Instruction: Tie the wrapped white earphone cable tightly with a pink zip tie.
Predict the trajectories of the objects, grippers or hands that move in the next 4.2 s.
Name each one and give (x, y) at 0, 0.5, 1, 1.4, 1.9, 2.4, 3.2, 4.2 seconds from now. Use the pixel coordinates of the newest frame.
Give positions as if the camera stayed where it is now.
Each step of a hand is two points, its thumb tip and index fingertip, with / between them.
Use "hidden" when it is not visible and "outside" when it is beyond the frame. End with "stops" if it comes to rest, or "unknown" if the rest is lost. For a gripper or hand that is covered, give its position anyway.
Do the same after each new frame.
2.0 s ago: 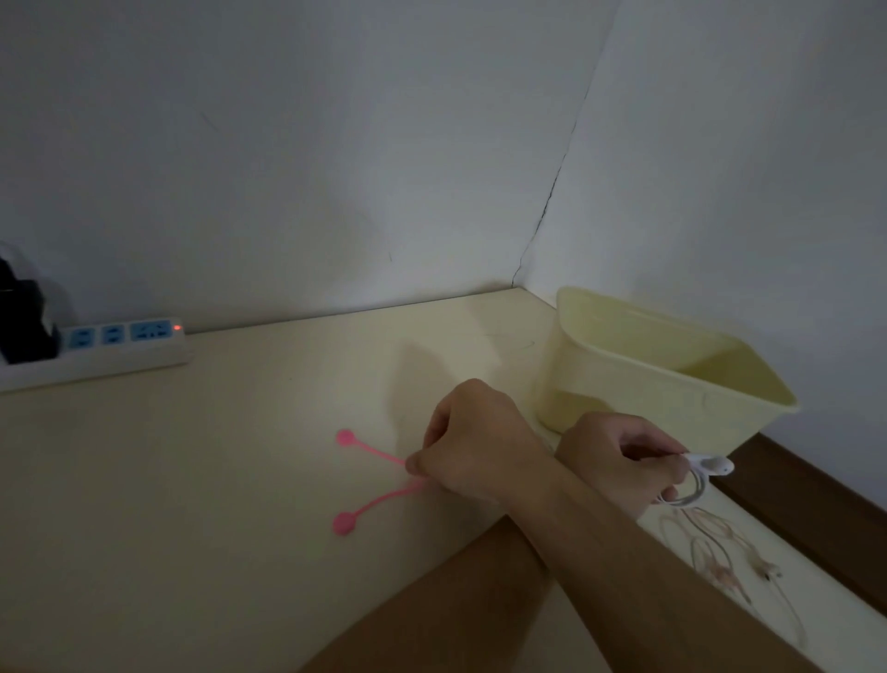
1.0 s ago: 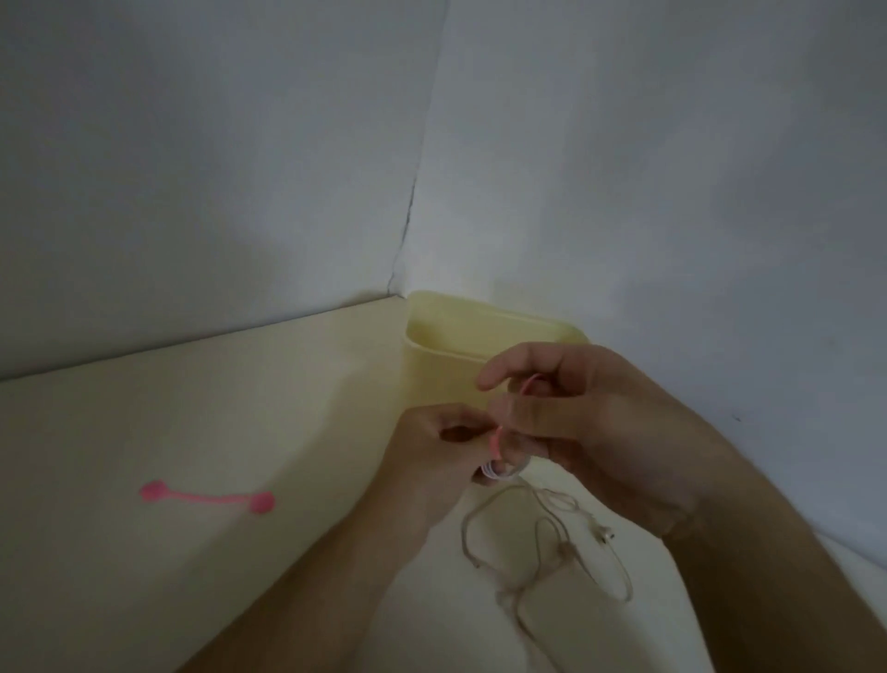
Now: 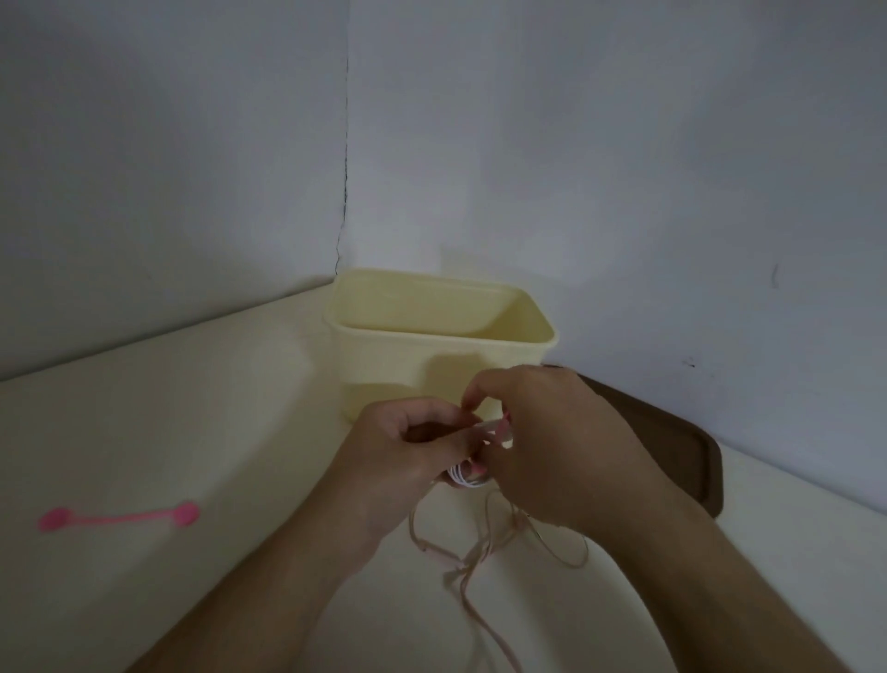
white earphone cable: (468, 468) (484, 487) (484, 471) (472, 434) (483, 470) (449, 455) (460, 424) (475, 413)
pink zip tie: (496, 437) (493, 437) (487, 425) (467, 399) (486, 420) (450, 419) (457, 392) (459, 389)
left hand: (485, 434)/(486, 433) (485, 458)/(496, 457) (480, 440)/(485, 439) (466, 413)/(472, 414) (482, 448)/(484, 445) (450, 423)/(460, 420) (444, 397)/(456, 392) (460, 407)/(457, 398)
right hand: (461, 450)/(455, 408) (497, 424)/(467, 427) (485, 395)/(479, 419) (489, 422)/(466, 465) (498, 405)/(500, 395) (464, 439)/(457, 430) (457, 407)/(463, 414) (472, 411)/(490, 405)

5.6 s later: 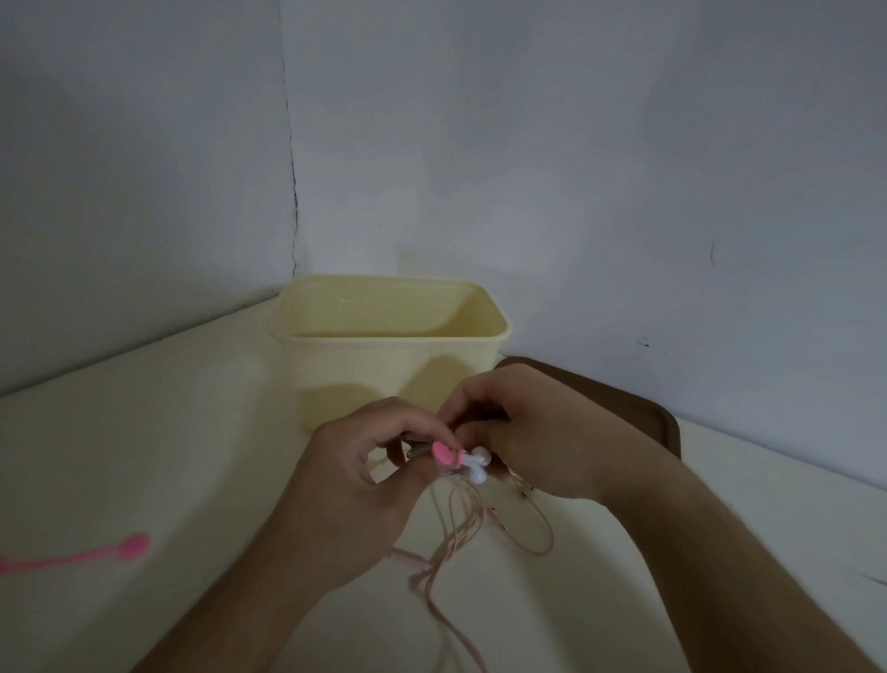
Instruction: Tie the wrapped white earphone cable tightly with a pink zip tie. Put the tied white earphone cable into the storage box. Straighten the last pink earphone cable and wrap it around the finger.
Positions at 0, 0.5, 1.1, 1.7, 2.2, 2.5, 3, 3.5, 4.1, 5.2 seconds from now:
white earphone cable: (463, 461) (469, 466) (458, 453) (444, 450) (494, 337) (425, 328) hidden hidden hidden hidden
pink zip tie: (448, 454) (460, 444) (445, 434) (433, 432) (493, 326) (423, 315) hidden hidden hidden hidden
pink earphone cable: (456, 538) (456, 538) (456, 538) (456, 538) (456, 538) (456, 538) (456, 538) (431, 571) (466, 468) (467, 537)
left hand: (446, 456)/(455, 455) (458, 449)/(462, 451) (447, 435)/(444, 450) (439, 445)/(415, 411) (357, 378)/(370, 381) (361, 384)/(367, 387) (362, 380)/(364, 333) (391, 469)/(422, 466) (429, 426)/(448, 444) (478, 479)/(482, 467)
right hand: (470, 435)/(445, 445) (466, 440)/(450, 437) (456, 420)/(450, 415) (440, 435)/(439, 441) (509, 318)/(506, 339) (429, 310)/(423, 329) (488, 350)/(437, 331) (396, 583)/(429, 555) (538, 397)/(532, 402) (472, 424)/(525, 464)

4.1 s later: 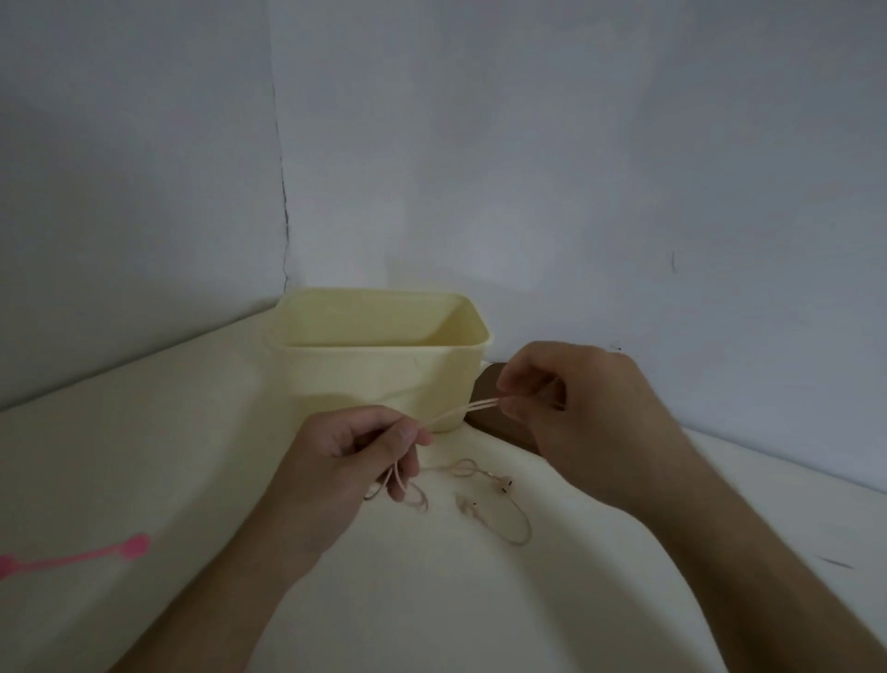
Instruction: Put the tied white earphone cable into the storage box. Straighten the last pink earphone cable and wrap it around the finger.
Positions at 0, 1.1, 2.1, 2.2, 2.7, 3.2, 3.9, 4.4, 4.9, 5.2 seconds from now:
pink earphone cable: (445, 463) (446, 525) (445, 487) (438, 483) (443, 492) (450, 520) (488, 526) (488, 525) (567, 491) (576, 480)
left hand: (410, 425)/(428, 442) (453, 471)/(459, 461) (417, 441)/(399, 445) (399, 422)/(382, 427) (319, 379)/(292, 433) (370, 405)/(359, 448) (412, 439)/(419, 449) (455, 444)/(459, 463) (387, 412)/(388, 445) (358, 398)/(371, 426)
right hand: (510, 397)/(504, 401) (450, 422)/(496, 457) (496, 388)/(525, 392) (528, 368)/(551, 380) (672, 276)/(682, 357) (600, 490)/(586, 481) (545, 376)/(549, 394) (511, 452)/(465, 406) (622, 361)/(606, 384) (640, 381)/(642, 412)

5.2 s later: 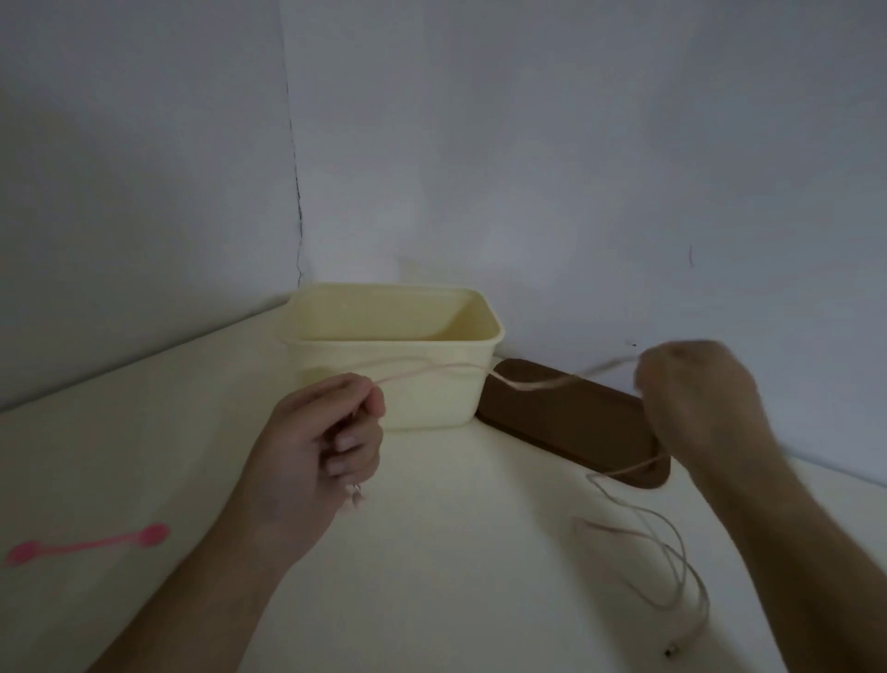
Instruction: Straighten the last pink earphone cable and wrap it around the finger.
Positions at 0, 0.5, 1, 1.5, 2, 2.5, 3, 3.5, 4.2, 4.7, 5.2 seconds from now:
pink earphone cable: (586, 476) (450, 427) (574, 501) (598, 502) (542, 524) (472, 512) (482, 518) (458, 520) (455, 493) (416, 485) (416, 489)
left hand: (367, 391)/(380, 419) (423, 427)/(438, 451) (423, 441)/(422, 472) (379, 431)/(383, 445) (550, 482)/(556, 465) (402, 437)/(418, 456) (479, 393)/(474, 447) (481, 398)/(483, 433) (438, 414)/(435, 441) (405, 384)/(422, 348) (410, 396)/(427, 364)
right hand: (654, 377)/(655, 408) (470, 419)/(457, 452) (510, 383)/(508, 414) (570, 382)/(559, 405) (498, 403)/(465, 413) (646, 553)/(670, 547) (541, 398)/(540, 422) (525, 423)/(448, 364) (554, 363)/(541, 371) (447, 444)/(445, 469) (440, 446)/(450, 477)

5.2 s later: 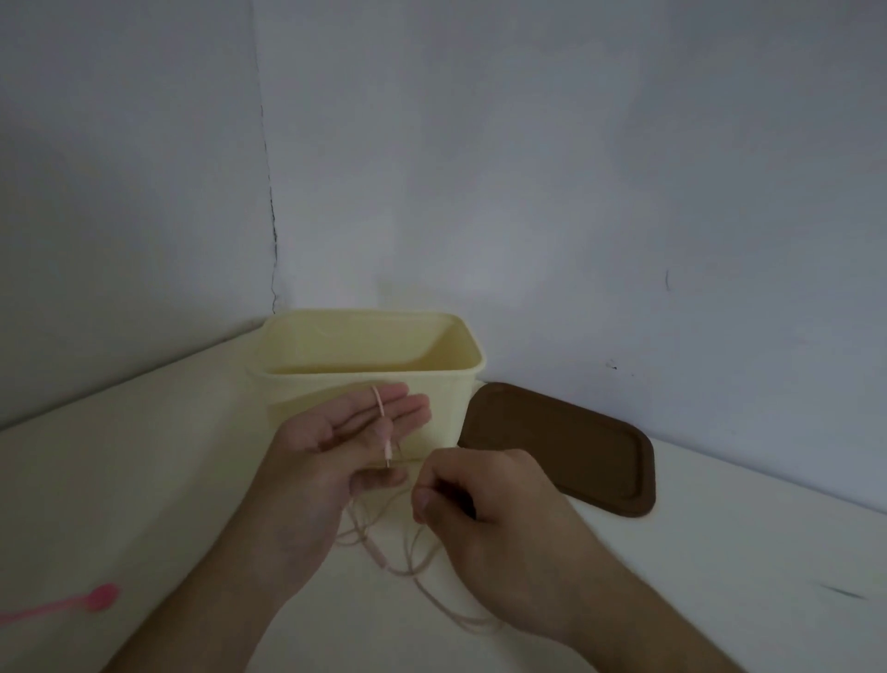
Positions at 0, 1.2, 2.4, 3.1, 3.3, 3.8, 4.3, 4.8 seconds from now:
pink earphone cable: (398, 537) (464, 534) (449, 554) (420, 478) (448, 508) (409, 438) (437, 507) (411, 428)
left hand: (390, 433)/(408, 398) (458, 488)/(482, 514) (441, 465)/(477, 478) (413, 433)/(437, 418) (447, 487)/(472, 509) (397, 419)/(430, 400) (440, 473)/(460, 506) (400, 430)/(444, 405)
right hand: (422, 489)/(434, 522) (462, 442)/(481, 468) (452, 471)/(468, 505) (441, 490)/(440, 520) (464, 453)/(479, 484) (437, 491)/(434, 531) (456, 456)/(475, 492) (451, 485)/(447, 522)

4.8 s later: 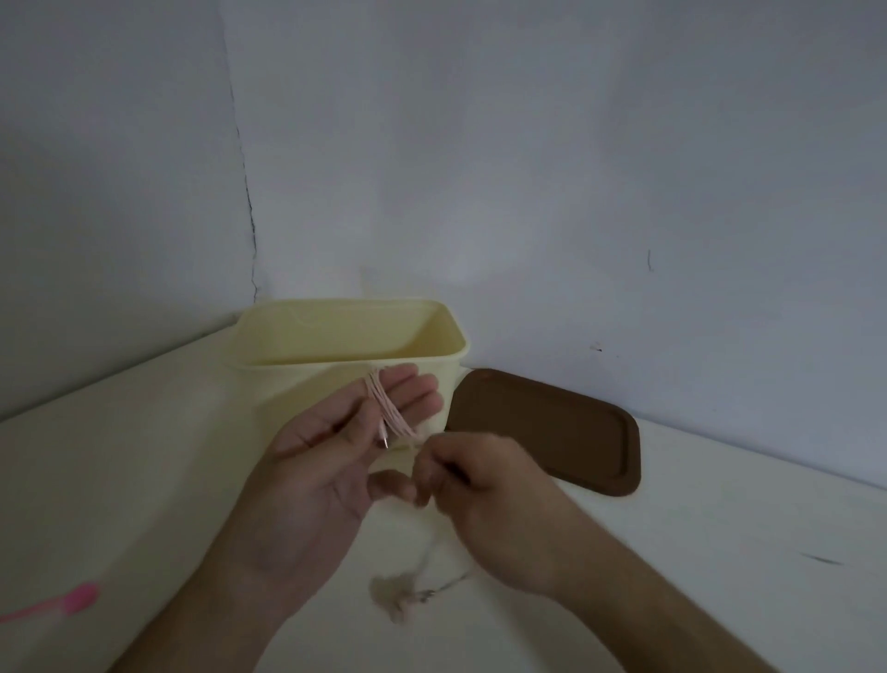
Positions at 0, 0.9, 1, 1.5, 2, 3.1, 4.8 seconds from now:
pink zip tie: (21, 613) (21, 613) (21, 613) (21, 613) (21, 613) (21, 613) outside
pink earphone cable: (392, 415) (402, 420) (420, 443) (434, 450) (427, 458) (424, 453) hidden
left hand: (380, 417)/(425, 390) (399, 417)/(433, 419) (418, 427)/(444, 453) (432, 496)/(435, 496) (421, 495)/(431, 504) (420, 443)/(424, 428) unknown
right hand: (436, 470)/(432, 507) (404, 485)/(412, 513) (411, 473)/(418, 491) (421, 450)/(431, 456) (417, 456)/(436, 465) (434, 441)/(432, 434) (59, 604)/(50, 589)

